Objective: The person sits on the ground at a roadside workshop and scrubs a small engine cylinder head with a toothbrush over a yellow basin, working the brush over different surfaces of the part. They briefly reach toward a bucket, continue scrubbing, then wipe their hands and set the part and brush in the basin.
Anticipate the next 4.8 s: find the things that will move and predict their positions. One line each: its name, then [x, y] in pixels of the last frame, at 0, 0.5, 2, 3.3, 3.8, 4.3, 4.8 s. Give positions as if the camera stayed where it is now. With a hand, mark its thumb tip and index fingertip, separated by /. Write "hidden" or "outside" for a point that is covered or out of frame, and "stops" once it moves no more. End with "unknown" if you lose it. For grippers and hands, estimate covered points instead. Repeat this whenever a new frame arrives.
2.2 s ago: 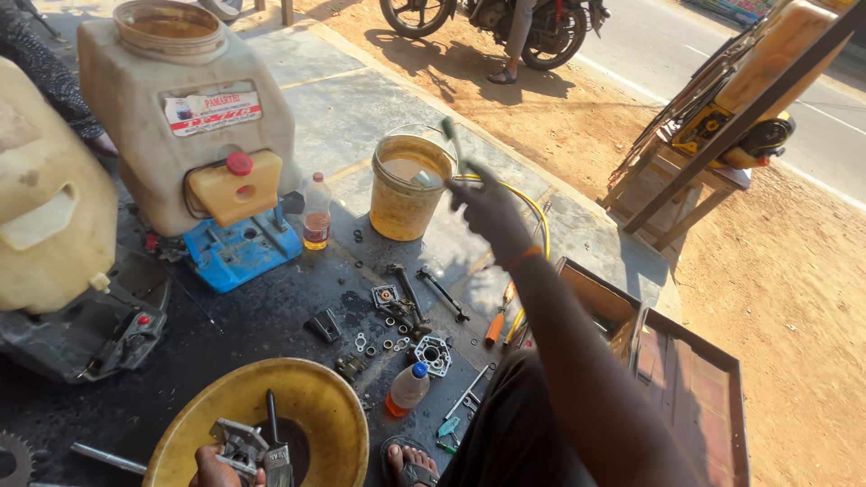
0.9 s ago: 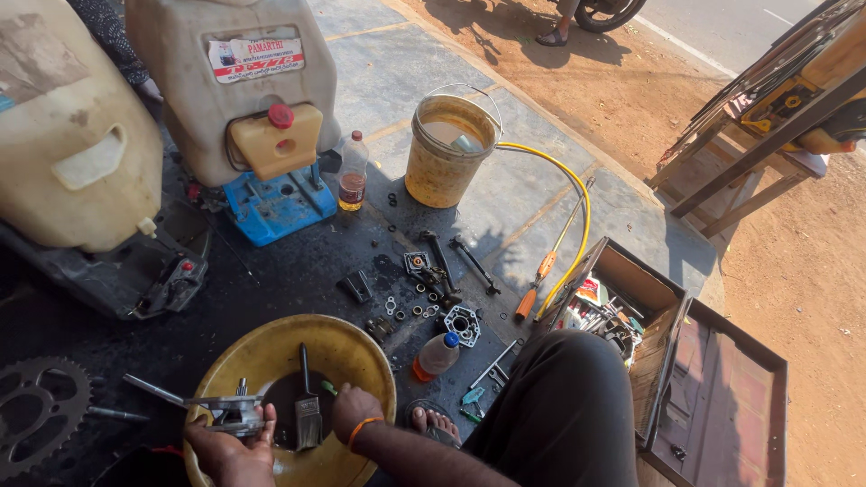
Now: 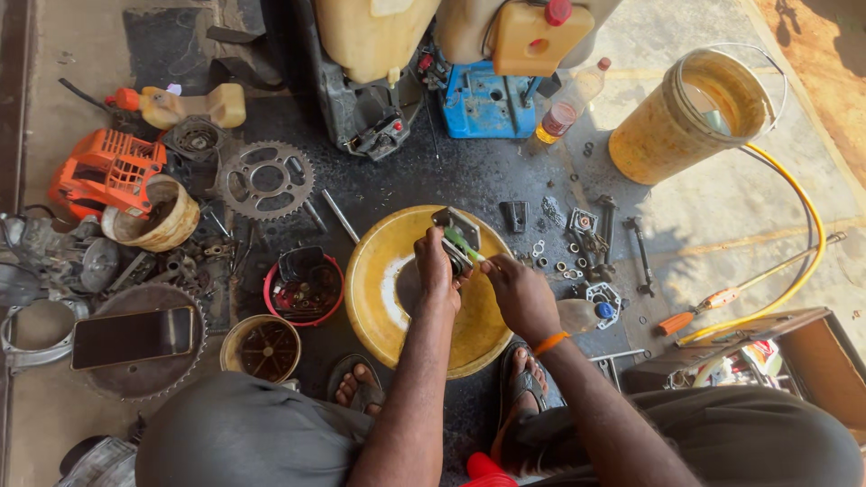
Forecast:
green toothbrush: [468, 250] [482, 250] [480, 267] [499, 216] [477, 296] [490, 267] [476, 272]
small metal cylinder head: [457, 241] [469, 242] [432, 250] [449, 210] [432, 216] [438, 211] [446, 228]
left hand: [435, 226]/[448, 235] [444, 227]/[463, 238] [420, 234]/[434, 239] [402, 199]/[455, 193] [403, 208]/[437, 206] [410, 197]/[425, 196] [422, 215]/[450, 215]
right hand: [487, 269]/[489, 269] [502, 263]/[507, 262] [503, 278]/[505, 281] [476, 236]/[468, 241] [487, 304]/[489, 301] [509, 282]/[498, 296] [492, 280]/[494, 290]

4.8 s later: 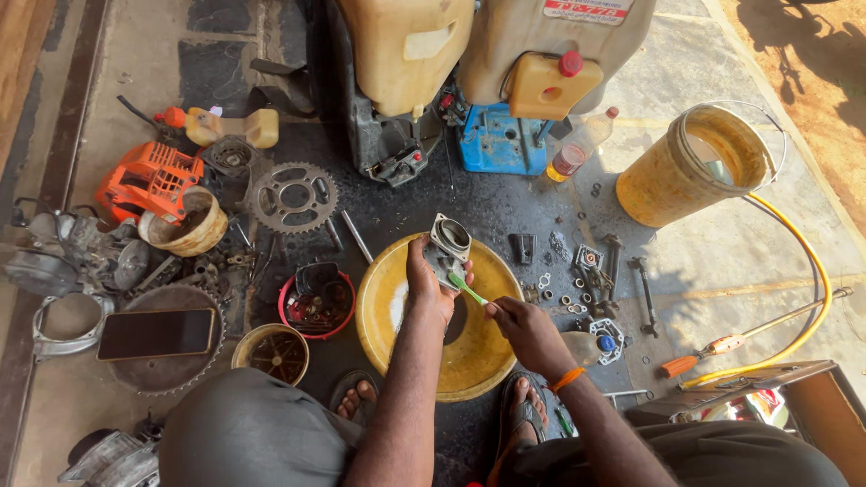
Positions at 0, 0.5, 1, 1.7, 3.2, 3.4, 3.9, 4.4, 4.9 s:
green toothbrush: [474, 294] [478, 284] [477, 283] [468, 294] [489, 278] [507, 283] [482, 322] [466, 320] [462, 325]
small metal cylinder head: [448, 250] [446, 243] [450, 244] [456, 251] [444, 247] [439, 244] [434, 243] [421, 250] [425, 255]
left hand: [426, 236]/[453, 239] [418, 230]/[456, 223] [422, 234]/[456, 220] [430, 234]/[465, 231] [417, 235]/[445, 226] [410, 233]/[435, 226] [403, 227]/[427, 224] [402, 229]/[422, 231] [407, 232]/[424, 233]
right hand: [488, 302]/[491, 313] [490, 298]/[487, 317] [484, 300]/[476, 325] [489, 311]/[492, 321] [504, 298]/[505, 314] [514, 303]/[510, 318] [493, 333]/[492, 324] [478, 337]/[476, 328] [471, 343]/[470, 337]

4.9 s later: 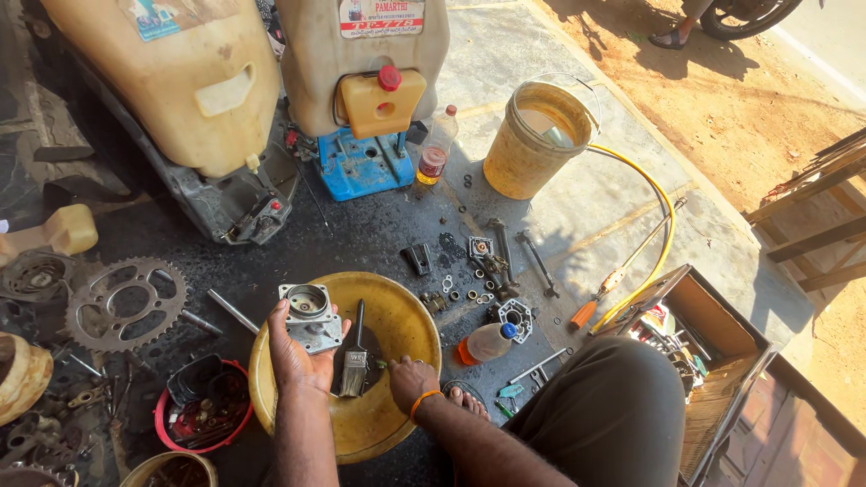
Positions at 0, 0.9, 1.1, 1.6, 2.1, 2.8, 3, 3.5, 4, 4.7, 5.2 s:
green toothbrush: [384, 364] [389, 371] [391, 377] [393, 346] [338, 355] [331, 358] [340, 350] [330, 370] [352, 322] [359, 324] [394, 317]
small metal cylinder head: [311, 318] [322, 335] [319, 330] [333, 314] [349, 313] [361, 321] [365, 322] [355, 316] [369, 318] [366, 327] [370, 341]
left hand: [280, 303]/[304, 294] [289, 315]/[311, 308] [289, 312]/[311, 305] [294, 303]/[323, 292] [311, 299]/[332, 291] [318, 306]/[342, 299] [329, 305]/[354, 301] [323, 307]/[342, 302] [331, 297]/[350, 293] [333, 299]/[367, 297] [349, 305]/[384, 308]
right hand: [399, 378]/[397, 372] [396, 380]/[398, 376] [397, 392]/[402, 395] [420, 338]/[411, 353] [384, 343]/[386, 348] [379, 351]/[385, 348] [379, 348]/[388, 348] [377, 359]/[388, 359] [389, 326]/[399, 332] [401, 328]/[405, 323] [430, 309]/[424, 312]

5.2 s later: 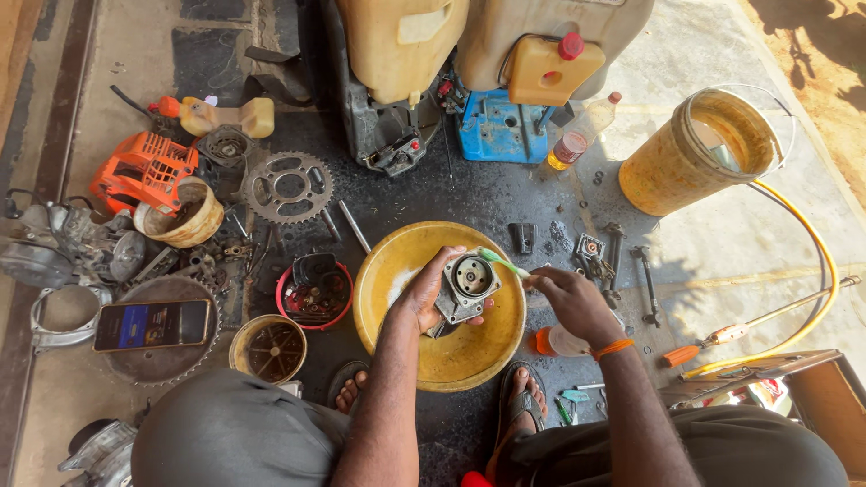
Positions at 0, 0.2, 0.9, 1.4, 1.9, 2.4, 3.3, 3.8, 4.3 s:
green toothbrush: [509, 265] [497, 270] [518, 269] [510, 266] [470, 317] [471, 336] [478, 344] stops
small metal cylinder head: [467, 285] [473, 294] [467, 294] [451, 260] [460, 259] [462, 257] [449, 273] [424, 282] [417, 284]
left hand: [461, 247]/[487, 262] [458, 251]/[483, 262] [459, 251]/[483, 266] [429, 232]/[452, 236] [454, 237]/[449, 246] [453, 234]/[448, 247] [436, 249]/[446, 251] [418, 257]/[424, 263] [411, 258]/[416, 266]
right hand: [531, 278]/[521, 280] [531, 278]/[524, 279] [533, 279]/[528, 284] [535, 287]/[528, 291] [482, 325]/[485, 325] [485, 340]/[491, 343] [806, 302]/[774, 282] [558, 417]/[564, 403] [528, 451]/[534, 421]

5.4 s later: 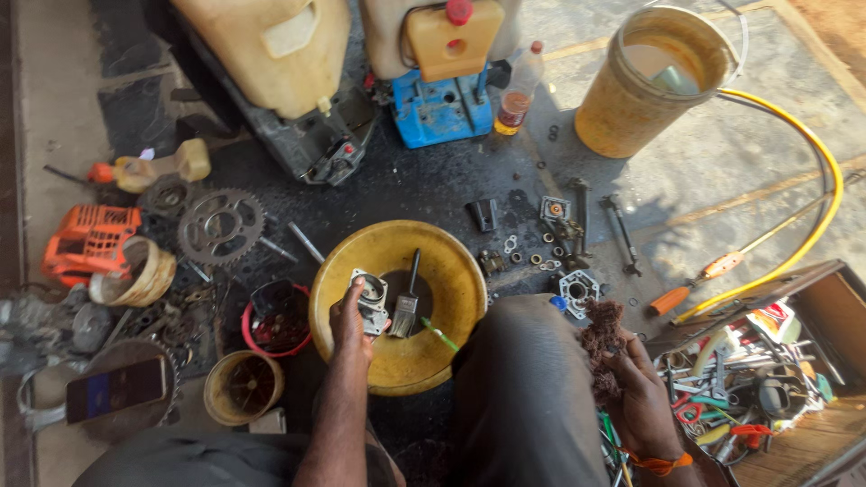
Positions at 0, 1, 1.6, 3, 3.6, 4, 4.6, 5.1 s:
small metal cylinder head: [369, 300] [377, 301] hidden [342, 302] stops
dark brown rag: [604, 346] [612, 327] [278, 236] [233, 211] [337, 155] [252, 229] [352, 269] [303, 237]
left hand: [360, 278]/[361, 287] [373, 294]/[345, 299] [263, 186]/[368, 143] [220, 199]/[164, 153] [240, 132]/[358, 98] [323, 127]/[351, 127] [404, 277]/[416, 222] [372, 245]/[372, 191]
right hand: [612, 359]/[603, 329] [640, 311]/[613, 296] [289, 250]/[289, 197] [621, 89]/[450, 55] [321, 171]/[321, 135] [264, 289]/[250, 255] [307, 245]/[303, 226] [303, 245]/[287, 217]

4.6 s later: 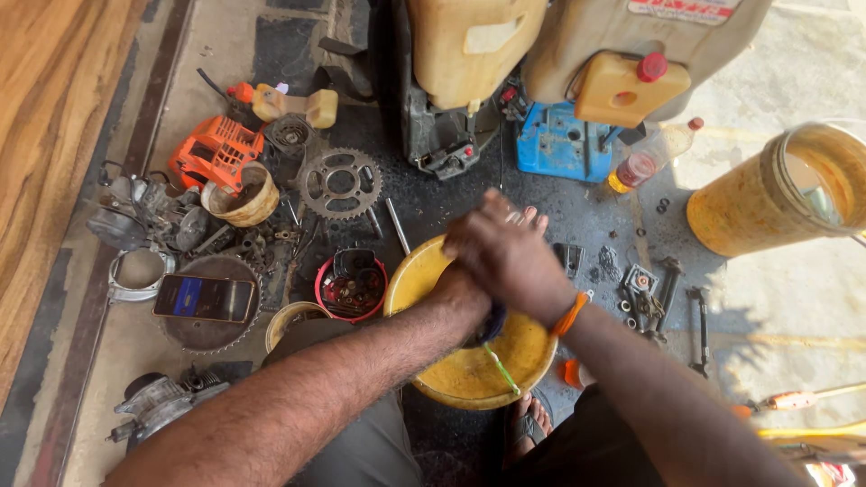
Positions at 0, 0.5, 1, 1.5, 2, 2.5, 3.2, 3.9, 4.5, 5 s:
dark brown rag: [484, 291] [458, 248] [490, 236] [487, 269] [515, 255] [548, 228] [542, 231] [533, 226] [583, 247] [567, 257]
left hand: [505, 306]/[537, 260] [487, 265]/[509, 217] [494, 248]/[515, 201] [497, 269]/[507, 215] [507, 284]/[529, 237] [502, 265]/[542, 204] [543, 262]/[556, 198] [537, 255]/[507, 148] [322, 337]/[363, 330] [269, 304]/[240, 297]
right hand: [451, 252]/[455, 235] [454, 254]/[452, 225] [487, 233]/[492, 221] [490, 244]/[488, 235] [497, 219]/[498, 208] [559, 193]/[562, 202] [553, 194]/[562, 187] [524, 198]/[530, 199] [581, 209]/[579, 214] [560, 227]/[562, 226]

